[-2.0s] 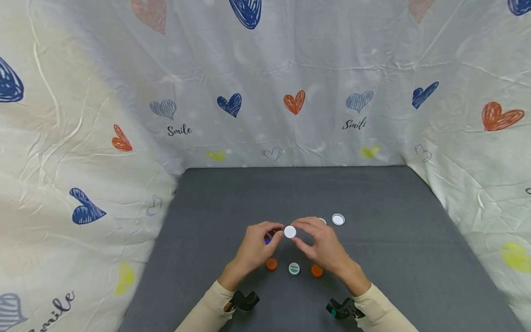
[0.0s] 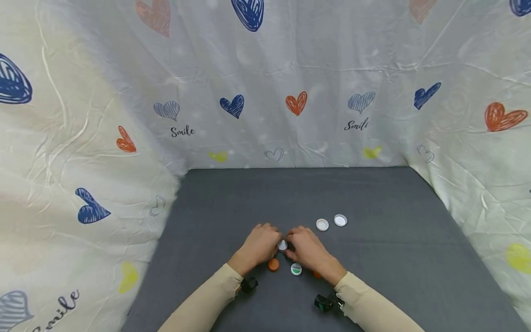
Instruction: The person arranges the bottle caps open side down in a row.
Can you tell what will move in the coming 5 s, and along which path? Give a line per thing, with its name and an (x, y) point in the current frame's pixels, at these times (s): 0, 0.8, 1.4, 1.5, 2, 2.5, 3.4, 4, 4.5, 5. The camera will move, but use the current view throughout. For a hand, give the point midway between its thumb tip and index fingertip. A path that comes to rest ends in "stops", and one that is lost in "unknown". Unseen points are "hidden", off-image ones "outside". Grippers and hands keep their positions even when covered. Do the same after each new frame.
wide white bottle cap: (322, 224) (322, 224) (322, 224) (322, 224) (323, 224) (324, 225) (321, 222) (314, 223) (309, 225) (308, 226)
left hand: (276, 244) (297, 221) (312, 221) (313, 222) (315, 226) (316, 227) (315, 223) (310, 223) (305, 227) (304, 228)
right hand: (283, 247) (325, 221) (328, 221) (328, 222) (325, 226) (325, 227) (321, 224) (314, 225) (309, 228) (308, 229)

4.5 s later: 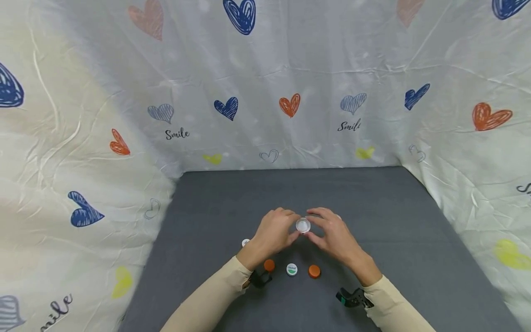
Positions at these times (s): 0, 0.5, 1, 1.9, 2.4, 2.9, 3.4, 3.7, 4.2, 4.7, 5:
wide white bottle cap: (303, 225) (302, 226) (304, 228) (299, 226) (299, 230) (301, 230) (302, 233) (300, 239) (298, 244) (296, 248) (297, 249)
left hand: (299, 227) (298, 228) (298, 228) (295, 228) (294, 230) (296, 232) (298, 235) (297, 240) (293, 246) (291, 250) (290, 244)
right hand: (303, 228) (302, 228) (304, 231) (305, 228) (300, 231) (303, 233) (302, 236) (301, 241) (298, 246) (297, 250) (302, 247)

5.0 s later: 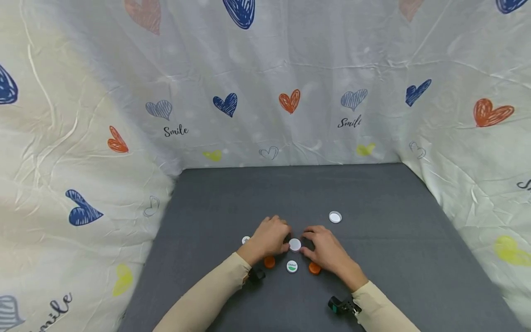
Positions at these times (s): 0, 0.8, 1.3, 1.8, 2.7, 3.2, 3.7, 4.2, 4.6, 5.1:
white bottle cap with translucent rim: (335, 217) (335, 217) (335, 217) (336, 216) (335, 218) (336, 219) (332, 220) (323, 224) (316, 225) (309, 230)
left hand: (288, 240) (314, 213) (321, 215) (328, 216) (329, 220) (329, 221) (325, 221) (318, 225) (311, 227) (304, 232)
right hand: (300, 242) (335, 218) (341, 218) (339, 218) (337, 220) (336, 221) (332, 223) (323, 226) (317, 228) (310, 232)

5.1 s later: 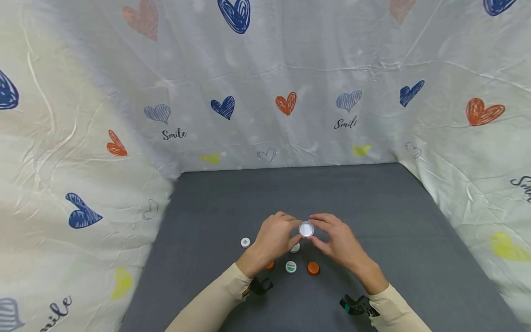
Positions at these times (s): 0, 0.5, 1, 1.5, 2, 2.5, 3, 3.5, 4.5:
white bottle cap with translucent rim: (306, 230) (305, 231) (307, 227) (307, 227) (303, 222) (305, 225) (312, 225) (317, 228) (314, 239)
right hand: (307, 232) (306, 232) (308, 231) (308, 230) (309, 226) (307, 228) (314, 228) (318, 231) (315, 241)

